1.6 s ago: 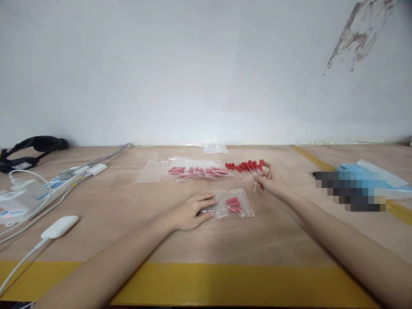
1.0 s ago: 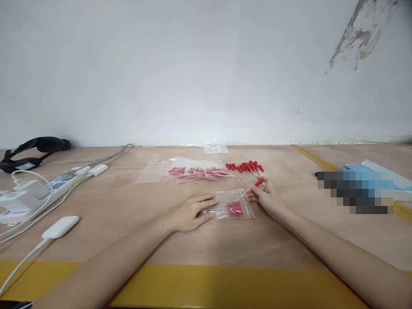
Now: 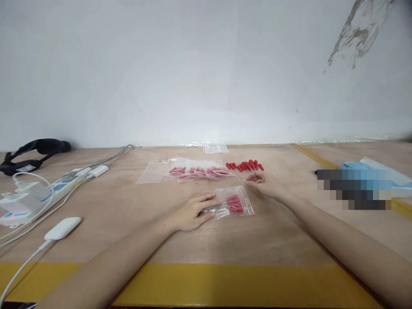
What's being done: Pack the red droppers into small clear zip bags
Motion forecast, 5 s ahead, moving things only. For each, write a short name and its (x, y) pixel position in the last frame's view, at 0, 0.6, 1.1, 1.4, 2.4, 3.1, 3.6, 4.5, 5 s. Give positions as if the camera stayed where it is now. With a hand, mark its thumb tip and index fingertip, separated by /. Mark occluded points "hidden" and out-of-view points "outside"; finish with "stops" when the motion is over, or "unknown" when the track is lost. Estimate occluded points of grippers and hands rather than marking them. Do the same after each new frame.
clear zip bag: (230, 203) (231, 203) (231, 203) (231, 203) (230, 202) (230, 201) (234, 201) (215, 169) (217, 169)
clear zip bag: (151, 173) (151, 173) (151, 173) (151, 173) (151, 173) (151, 173) (151, 173) (139, 186) (204, 205)
red dropper: hidden hidden hidden (238, 164) (240, 191) (225, 196) hidden hidden hidden
right hand: (246, 183)/(247, 182) (234, 170)/(238, 170) (233, 170)/(236, 172) (236, 165)/(239, 169) (243, 192)/(246, 190) (241, 189)/(242, 185) (242, 191)/(241, 194) (226, 164)/(226, 168) (240, 171)/(239, 173)

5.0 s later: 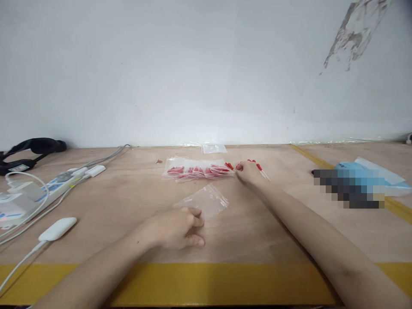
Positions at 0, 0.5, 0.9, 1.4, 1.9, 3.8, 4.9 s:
clear zip bag: (203, 204) (226, 208) (226, 202) stops
red dropper: (243, 172) (249, 177) (254, 183) (247, 190) (239, 199) (231, 211) (231, 211)
red dropper: hidden hidden hidden hidden hidden (249, 173) (235, 203)
left hand: (206, 242)/(201, 238) (219, 220)/(224, 213) (215, 216)/(221, 205) (215, 217)/(223, 199) (215, 218)/(225, 202) (211, 217)/(218, 206) (212, 215)/(219, 198)

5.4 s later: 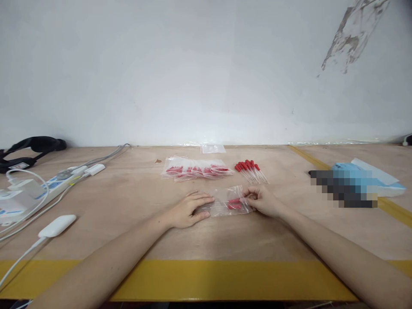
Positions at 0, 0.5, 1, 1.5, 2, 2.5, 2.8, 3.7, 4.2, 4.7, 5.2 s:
red dropper: hidden hidden hidden (257, 184) (239, 199) (228, 203) (228, 203) (228, 203) hidden hidden hidden
red dropper: hidden hidden hidden hidden hidden hidden hidden (256, 182) (240, 193) (237, 196) (227, 199)
right hand: (240, 198)/(243, 200) (243, 196)/(247, 191) (237, 172)/(239, 173) (251, 181)/(260, 170) (246, 199)/(244, 196) (246, 194)/(246, 193) (250, 173)/(252, 173) (252, 180)/(261, 176) (243, 194)/(245, 192) (244, 197)/(243, 195) (237, 194)/(235, 197)

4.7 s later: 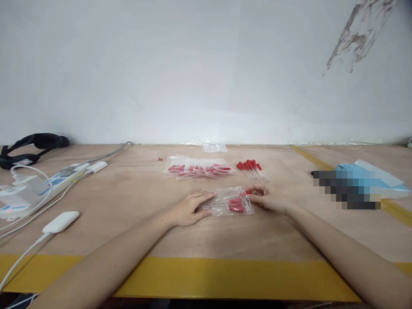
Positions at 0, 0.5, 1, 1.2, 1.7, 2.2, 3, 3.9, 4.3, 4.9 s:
red dropper: (239, 195) (229, 198) (226, 198) (226, 198) (226, 198) hidden hidden hidden hidden hidden
red dropper: hidden hidden hidden hidden (257, 178) (246, 185) (233, 192) (228, 194) hidden hidden
right hand: (246, 197)/(245, 195) (239, 194)/(237, 196) (249, 175)/(250, 175) (240, 172)/(243, 173) (252, 173)/(260, 165) (249, 179)/(251, 181) (240, 186)/(242, 190) (235, 187)/(240, 189) (239, 186)/(242, 190) (236, 187)/(245, 191)

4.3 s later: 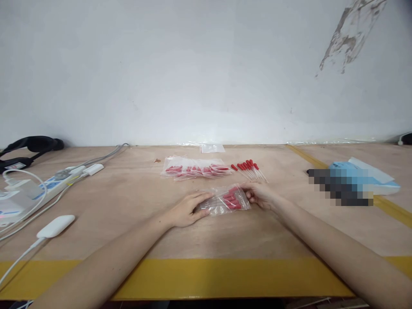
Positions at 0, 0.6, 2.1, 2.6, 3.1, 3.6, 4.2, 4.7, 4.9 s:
clear zip bag: (227, 201) (227, 201) (239, 192) (227, 167) stops
clear zip bag: hidden hidden hidden (172, 163) (179, 174) (190, 194) (207, 195) (195, 188) (213, 190)
clear zip bag: hidden hidden hidden hidden hidden (188, 195) (205, 200) (196, 203) (196, 203)
red dropper: hidden hidden hidden hidden hidden hidden (256, 171) (251, 182) (253, 182)
left hand: (209, 212)/(216, 195) (210, 212)/(216, 195) (192, 185)/(193, 178) (168, 158)/(164, 158) unknown
right hand: (236, 185)/(240, 190) (233, 187)/(242, 190) (246, 183)/(242, 184) (241, 163)/(240, 161) (232, 173)/(239, 184) (245, 171)/(245, 173) (251, 171)/(254, 174) (247, 182)/(254, 166) (249, 181)/(258, 168)

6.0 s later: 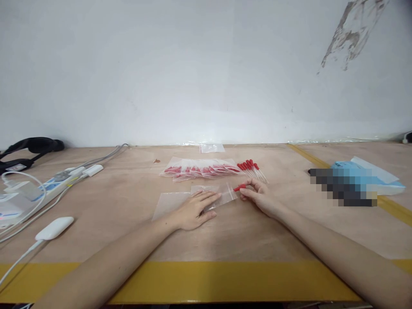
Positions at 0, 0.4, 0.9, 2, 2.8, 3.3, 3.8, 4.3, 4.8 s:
clear zip bag: (215, 196) (215, 195) (226, 195) stops
clear zip bag: (171, 204) (171, 204) (160, 203) stops
red dropper: (232, 191) (230, 194) (233, 197) (229, 203) stops
red dropper: hidden hidden hidden hidden (258, 169) (258, 180) (241, 192) (228, 201) (228, 201)
left hand: (216, 214)/(222, 195) (216, 215)/(222, 194) (202, 211)/(209, 195) (211, 207)/(220, 199) (210, 207)/(219, 205) (211, 208)/(220, 204) (210, 208)/(219, 198) stops
right hand: (241, 189)/(244, 186) (238, 193)/(239, 190) (248, 195)/(248, 190) (239, 193)/(244, 192) (251, 164)/(253, 165) (258, 172)/(262, 173) (247, 190)/(252, 187) (242, 199)/(239, 201) (252, 170)/(255, 171)

